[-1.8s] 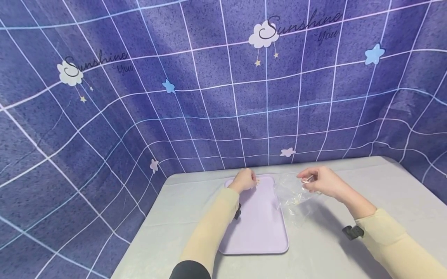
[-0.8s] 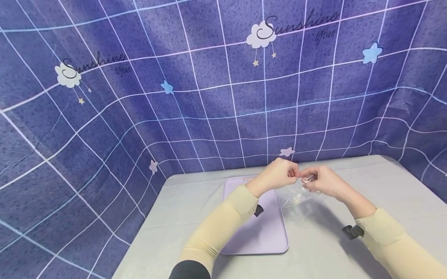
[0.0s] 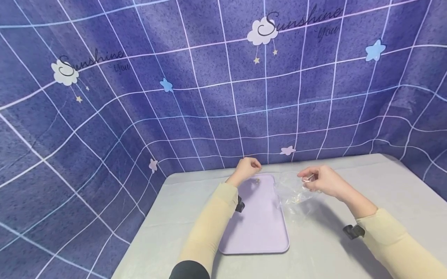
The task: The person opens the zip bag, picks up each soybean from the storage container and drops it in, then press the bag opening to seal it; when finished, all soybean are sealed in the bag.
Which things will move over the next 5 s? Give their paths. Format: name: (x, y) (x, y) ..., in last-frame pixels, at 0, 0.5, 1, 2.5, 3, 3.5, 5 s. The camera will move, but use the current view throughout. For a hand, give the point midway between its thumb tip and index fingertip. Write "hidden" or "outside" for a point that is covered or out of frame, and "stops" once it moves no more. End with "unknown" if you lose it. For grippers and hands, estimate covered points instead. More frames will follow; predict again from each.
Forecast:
left hand: (257, 168) (252, 183) (252, 183) (285, 170) (248, 166) (241, 177) (286, 173)

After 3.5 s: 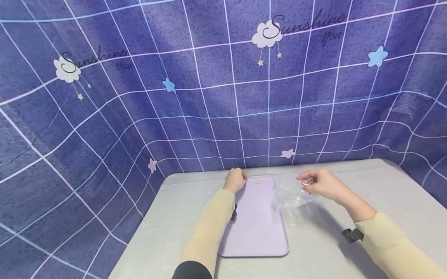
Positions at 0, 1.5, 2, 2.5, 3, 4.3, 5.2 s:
soybean: hidden hidden hidden hidden hidden (252, 186) (292, 179)
left hand: (241, 179) (288, 176) (292, 179) (260, 166) (246, 177) (245, 185) (288, 180)

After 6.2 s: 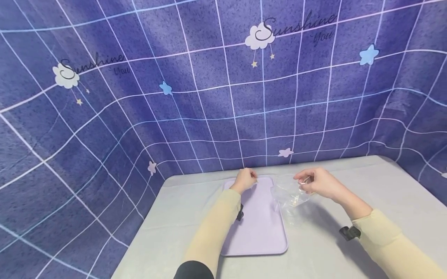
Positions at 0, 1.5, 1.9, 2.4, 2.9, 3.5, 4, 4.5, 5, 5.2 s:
soybean: hidden (276, 170) (288, 180) hidden hidden hidden hidden hidden hidden hidden
soybean: hidden hidden hidden hidden hidden hidden (259, 182) (279, 172) (288, 180) hidden
left hand: (251, 179) (271, 170) (282, 180) (270, 166) (252, 174) (249, 183) (254, 180) (274, 172) (283, 179) (278, 170)

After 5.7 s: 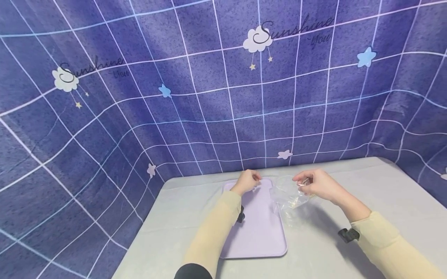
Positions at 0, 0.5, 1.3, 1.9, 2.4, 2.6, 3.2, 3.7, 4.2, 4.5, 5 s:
soybean: hidden (260, 185) (285, 175) hidden hidden hidden hidden hidden hidden hidden hidden
soybean: hidden hidden hidden hidden hidden (259, 183) (262, 181) (285, 176) (287, 183) hidden hidden
left hand: (255, 181) (253, 186) (279, 177) (266, 167) (254, 181) (255, 183) (258, 180) (279, 177) (282, 184) (280, 189) (270, 185)
right hand: (292, 185) (291, 185) (289, 185) (289, 186) (290, 185) (290, 185) (290, 185) (289, 185) (289, 185) (291, 183) (294, 173)

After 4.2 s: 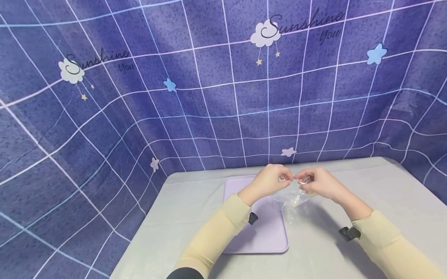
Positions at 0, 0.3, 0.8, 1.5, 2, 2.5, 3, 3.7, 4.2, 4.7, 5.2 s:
clear plastic zip bag: (295, 198) (298, 199) (301, 192) (300, 193) (302, 196) (299, 193) (294, 195) (296, 197) (299, 197) (309, 198) (310, 200)
left hand: (286, 182) (284, 187) (274, 182) (272, 171) (268, 168) (263, 163) (263, 164) (265, 167) (269, 160) (299, 171) (303, 171)
right hand: (293, 183) (295, 181) (299, 171) (308, 169) (312, 163) (317, 166) (315, 169) (318, 168) (314, 169) (304, 169) (310, 170)

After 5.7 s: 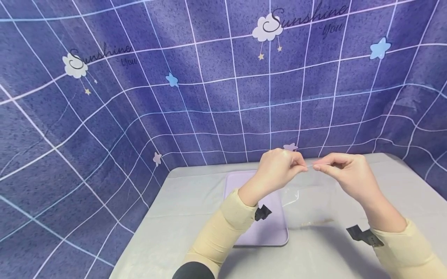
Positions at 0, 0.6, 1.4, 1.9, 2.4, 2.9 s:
clear plastic zip bag: (309, 195) (308, 196) (308, 194) (306, 193) (307, 191) (322, 193)
left hand: (301, 168) (301, 171) (294, 170) (282, 169) (274, 166) (294, 194)
right hand: (311, 167) (308, 168) (316, 167) (320, 165) (328, 159) (328, 151)

